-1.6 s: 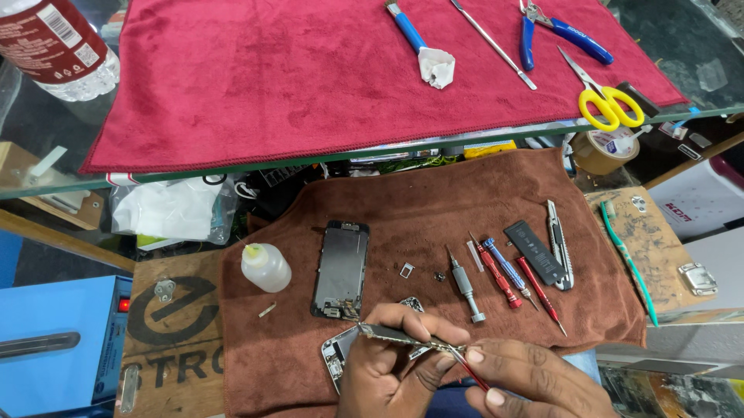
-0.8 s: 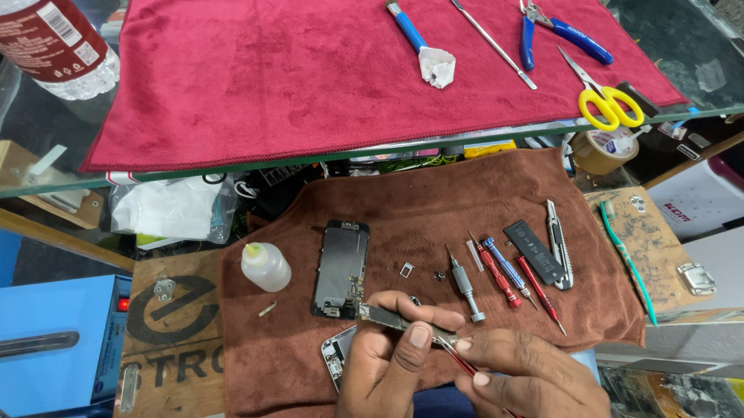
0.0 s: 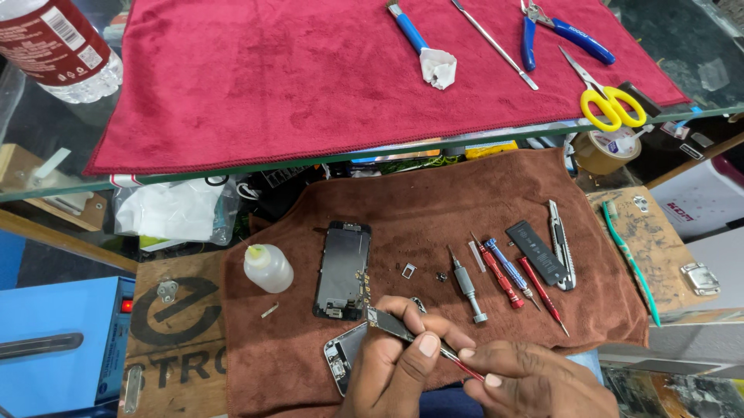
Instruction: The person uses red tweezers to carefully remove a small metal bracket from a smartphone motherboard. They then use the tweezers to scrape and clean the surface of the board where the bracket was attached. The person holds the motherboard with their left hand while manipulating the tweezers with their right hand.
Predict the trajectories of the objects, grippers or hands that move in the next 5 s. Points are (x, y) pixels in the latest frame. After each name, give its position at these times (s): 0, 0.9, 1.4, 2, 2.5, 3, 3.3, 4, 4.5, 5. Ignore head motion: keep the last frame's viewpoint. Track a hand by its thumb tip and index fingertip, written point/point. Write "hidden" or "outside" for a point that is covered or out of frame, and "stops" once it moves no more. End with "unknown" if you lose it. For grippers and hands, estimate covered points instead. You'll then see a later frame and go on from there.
red tweezers: (480, 377) (514, 388) (515, 388) (484, 377) (529, 391) (540, 385) (539, 385) (533, 386) stops
left hand: (429, 332)/(423, 330) (417, 327)/(420, 318) (415, 327)/(413, 312) (434, 337)/(416, 319) (418, 333)/(417, 296) (418, 332)/(415, 312) stops
right hand: (475, 385)/(494, 372) (480, 375)/(502, 369) (478, 376)/(504, 378) (479, 388)/(499, 384) (493, 387)/(523, 362) (495, 381)/(525, 362) (494, 382)/(518, 366) (498, 384)/(507, 372) (496, 375)/(512, 365) (495, 383)/(508, 371)

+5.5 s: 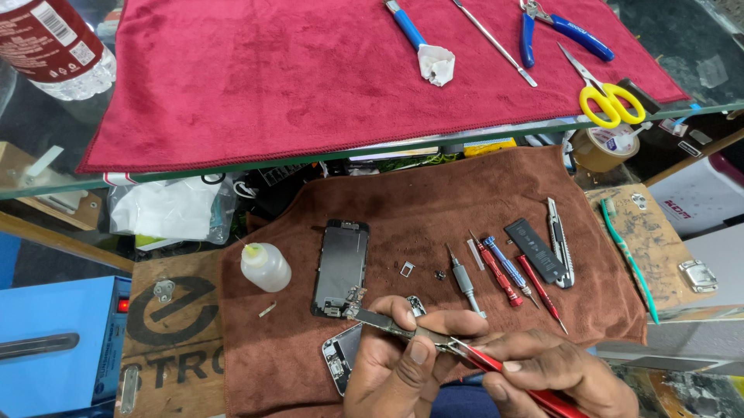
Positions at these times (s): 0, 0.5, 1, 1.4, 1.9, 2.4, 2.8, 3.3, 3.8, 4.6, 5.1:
smartphone motherboard: (401, 331) (401, 331) (404, 330) (405, 333) (404, 331) (405, 332) (397, 323) (395, 314) (407, 340) (413, 350) (419, 354)
red tweezers: (530, 389) (527, 389) (535, 389) (530, 392) (535, 387) (531, 390) (525, 384) (549, 381) (614, 371) (605, 390) (617, 387)
left hand: (422, 336)/(414, 317) (418, 336)/(413, 318) (425, 337)/(421, 322) (429, 342)/(421, 327) (421, 341)/(434, 323) (422, 337)/(429, 326) (404, 328)/(423, 325) (410, 321)/(414, 288) (434, 347)/(439, 336) (439, 354)/(438, 344) (447, 363)/(450, 359)
right hand: (499, 377)/(513, 366) (498, 377)/(517, 365) (497, 382)/(514, 373) (496, 390)/(511, 372) (496, 375)/(516, 366) (494, 378)/(511, 370) (482, 378)/(498, 363) (511, 359)/(547, 333) (539, 371)/(573, 352) (530, 379)/(551, 364) (549, 407)/(560, 385)

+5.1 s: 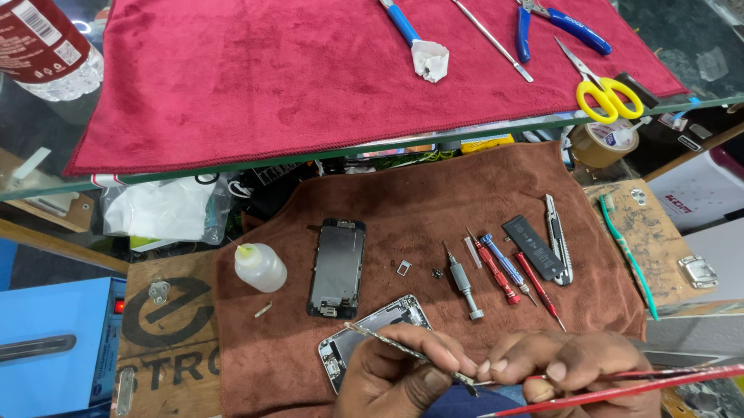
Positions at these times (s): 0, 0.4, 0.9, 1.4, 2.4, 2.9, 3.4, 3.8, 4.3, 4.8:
smartphone motherboard: (416, 354) (423, 355) (420, 355) (422, 350) (421, 338) (414, 356) (435, 340) (428, 266) (383, 299) (495, 339)
red tweezers: (616, 387) (613, 380) (614, 376) (585, 344) (585, 333) (574, 328) (595, 335) (588, 352) (552, 380) (657, 348)
left hand: (444, 363)/(447, 359) (451, 366)/(454, 365) (448, 367)/(452, 363) (448, 362)/(455, 359) (446, 351)/(453, 333) (445, 369)/(436, 357) (453, 356)/(453, 305) (450, 379)/(400, 262) (371, 289)/(364, 284) (488, 318)/(489, 256)
right hand: (547, 406)/(558, 385) (544, 395)/(559, 377) (540, 381)/(558, 364) (533, 371)/(542, 348) (527, 347)/(545, 324) (546, 355)/(551, 330) (541, 347)/(545, 324) (535, 338)/(534, 313) (508, 379)/(514, 360) (629, 342)/(631, 310)

